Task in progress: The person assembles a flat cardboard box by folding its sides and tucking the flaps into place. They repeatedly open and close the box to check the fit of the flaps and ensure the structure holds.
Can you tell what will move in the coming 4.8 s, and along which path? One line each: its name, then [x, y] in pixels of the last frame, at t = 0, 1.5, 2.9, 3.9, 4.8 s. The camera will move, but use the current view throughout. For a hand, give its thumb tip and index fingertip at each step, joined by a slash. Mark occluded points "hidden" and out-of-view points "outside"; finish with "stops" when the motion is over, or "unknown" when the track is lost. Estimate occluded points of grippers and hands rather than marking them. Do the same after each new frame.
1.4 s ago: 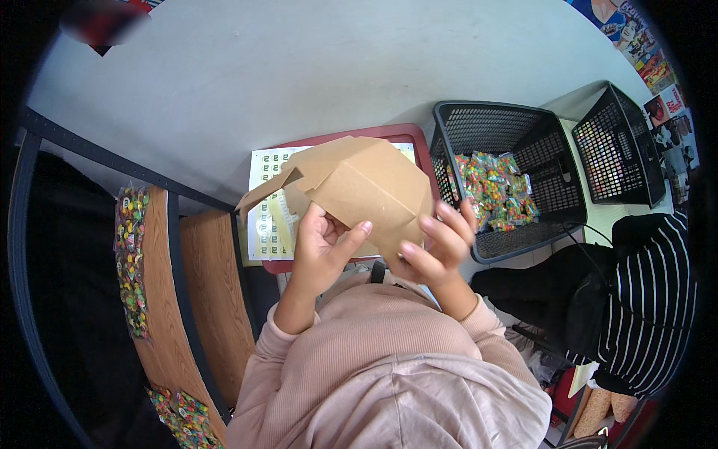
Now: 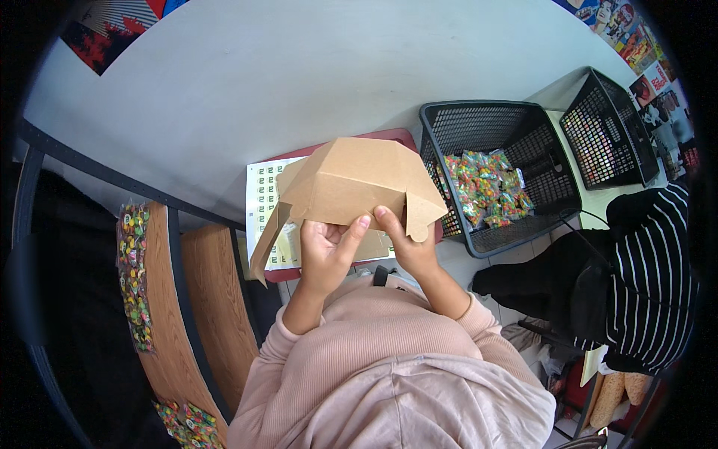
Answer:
brown cardboard folding box: [355, 189] [487, 348] [499, 357] [483, 303] [488, 296]
left hand: [365, 219]/[350, 190] [485, 342]/[494, 340] [493, 363]/[496, 364] [467, 315]/[472, 316] [471, 304]/[475, 308]
right hand: [377, 212]/[384, 193] [489, 374]/[512, 366] [501, 373]/[513, 360] [483, 319]/[500, 312] [486, 310]/[504, 305]

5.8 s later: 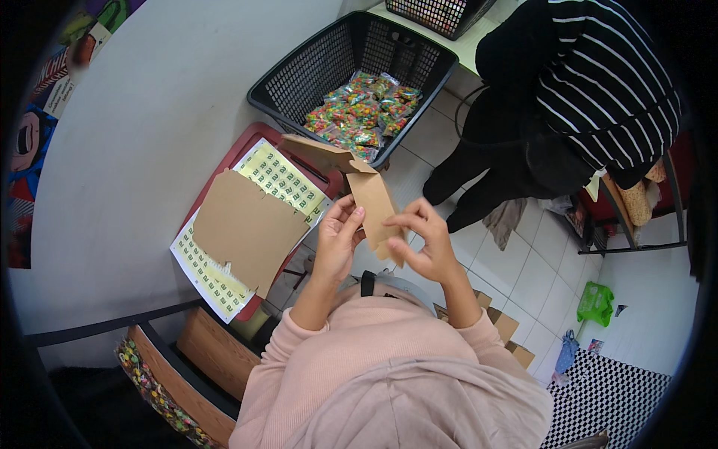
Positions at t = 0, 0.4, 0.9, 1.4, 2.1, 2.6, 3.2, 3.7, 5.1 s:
brown cardboard folding box: [366, 196] [366, 202] [357, 203] [350, 194] [314, 192] [310, 196] [309, 180] [319, 173] [380, 265]
left hand: [361, 208]/[364, 196] [363, 218]/[363, 204] [369, 224]/[357, 197] [356, 214]/[343, 186] [349, 214]/[329, 185] [345, 218]/[324, 192] [328, 207]/[322, 192] [336, 208]/[333, 194] [382, 259]/[388, 265]
right hand: [391, 240]/[395, 225] [396, 245]/[405, 235] [398, 217]/[411, 214] [375, 226]/[390, 214] [363, 201]/[376, 196] [358, 204]/[366, 195] [361, 209]/[356, 200] [363, 215]/[362, 204] [400, 251]/[403, 249]

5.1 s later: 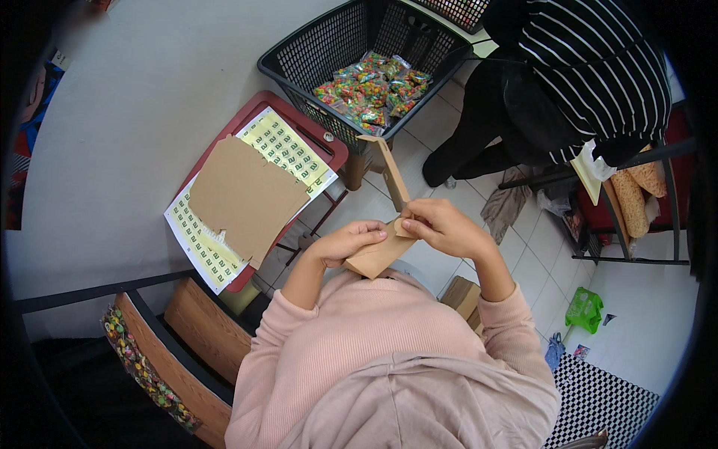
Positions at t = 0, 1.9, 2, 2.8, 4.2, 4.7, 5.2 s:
brown cardboard folding box: [385, 238] [353, 217] [352, 217] [344, 213] [181, 214] [241, 166] [218, 214]
left hand: [386, 232]/[392, 239] [348, 207]/[358, 211] [347, 207]/[357, 212] [341, 212]/[349, 213] [225, 198]/[212, 190] [257, 225]/[254, 210] [201, 256]/[188, 238]
right hand: [408, 223]/[411, 222] [384, 211]/[374, 208] [384, 211]/[373, 208] [365, 209]/[361, 200] [222, 194]/[202, 171] [250, 75]/[222, 109] [211, 155]/[187, 162]

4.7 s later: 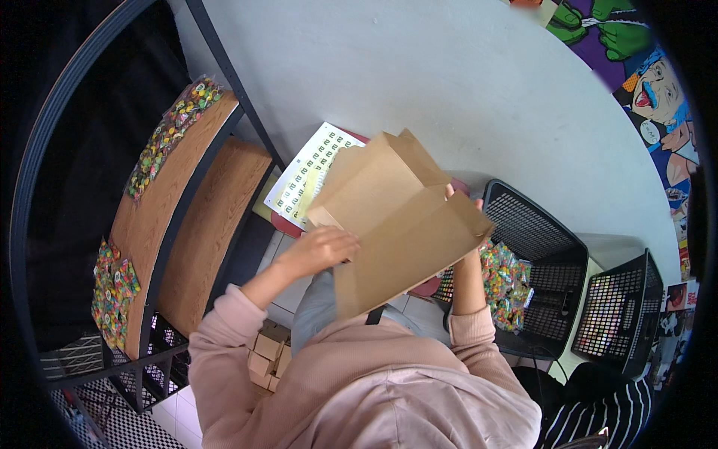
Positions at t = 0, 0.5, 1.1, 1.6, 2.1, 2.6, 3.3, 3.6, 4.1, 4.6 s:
brown cardboard folding box: [395, 224] [346, 223] [314, 173] [309, 185] [320, 194] [322, 194] [313, 202] [312, 205] [313, 201] [310, 199]
left hand: [344, 255]/[358, 248] [299, 209]/[313, 190] [275, 183]/[284, 169] [306, 205]/[315, 193] [318, 221]/[322, 206] [327, 223]/[328, 207] [315, 217]/[318, 194] [312, 216]/[318, 195] [323, 214]/[324, 201] [313, 210]/[311, 194]
right hand: [481, 199]/[443, 184] [399, 204]/[387, 179] [367, 204]/[346, 179] [358, 216]/[348, 197] [358, 226]/[352, 209] [346, 224]/[340, 205] [350, 218]/[349, 201] [338, 234]/[350, 224] [343, 212]/[357, 213] [337, 210]/[351, 211]

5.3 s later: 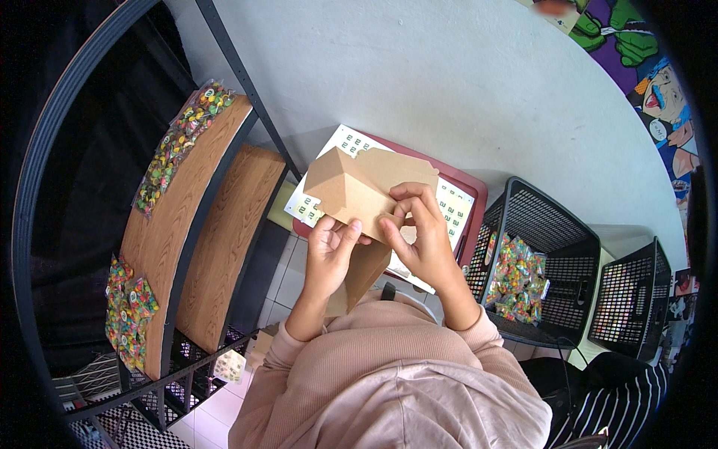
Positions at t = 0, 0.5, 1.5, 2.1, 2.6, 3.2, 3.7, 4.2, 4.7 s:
brown cardboard folding box: [355, 207] [354, 208] [347, 224] [350, 234] [349, 233] [343, 227] [357, 234] [362, 258] [363, 254]
left hand: [359, 222]/[361, 212] [360, 229]/[359, 219] [361, 249]/[360, 240] [366, 263]/[361, 247] [367, 262]/[362, 245] [360, 253]/[363, 234] [360, 234]/[364, 219] [371, 262]/[379, 252] [367, 255]/[377, 245]
right hand: [384, 222]/[401, 216] [376, 243]/[390, 229] [381, 246]/[390, 240] [382, 254]/[390, 247] [381, 254]/[385, 247] [384, 254]/[380, 225] [381, 235]/[380, 213] [386, 253]/[392, 254] [387, 253]/[393, 251]

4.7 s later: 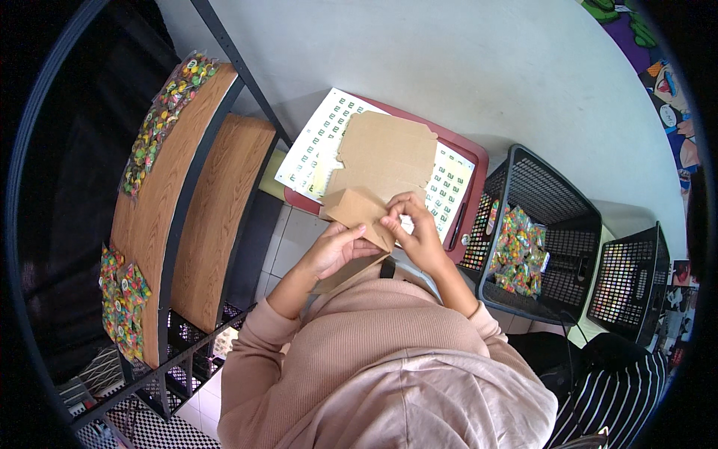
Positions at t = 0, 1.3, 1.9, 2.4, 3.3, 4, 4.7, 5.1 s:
brown cardboard folding box: [359, 222] [381, 218] [380, 212] [388, 221] [384, 216] [414, 181] [394, 205] [399, 252]
left hand: [364, 223]/[374, 212] [361, 205]/[398, 187] [363, 189]/[398, 179] [401, 237]/[398, 212] [403, 233]/[401, 213] [394, 209]/[408, 179] [344, 219]/[343, 165] [373, 238]/[389, 212]
right hand: [385, 222]/[392, 219] [418, 203]/[404, 177] [416, 204]/[409, 179] [423, 210]/[430, 204] [421, 209]/[428, 205] [424, 196]/[470, 81] [421, 249]/[420, 212] [401, 267]/[393, 256]

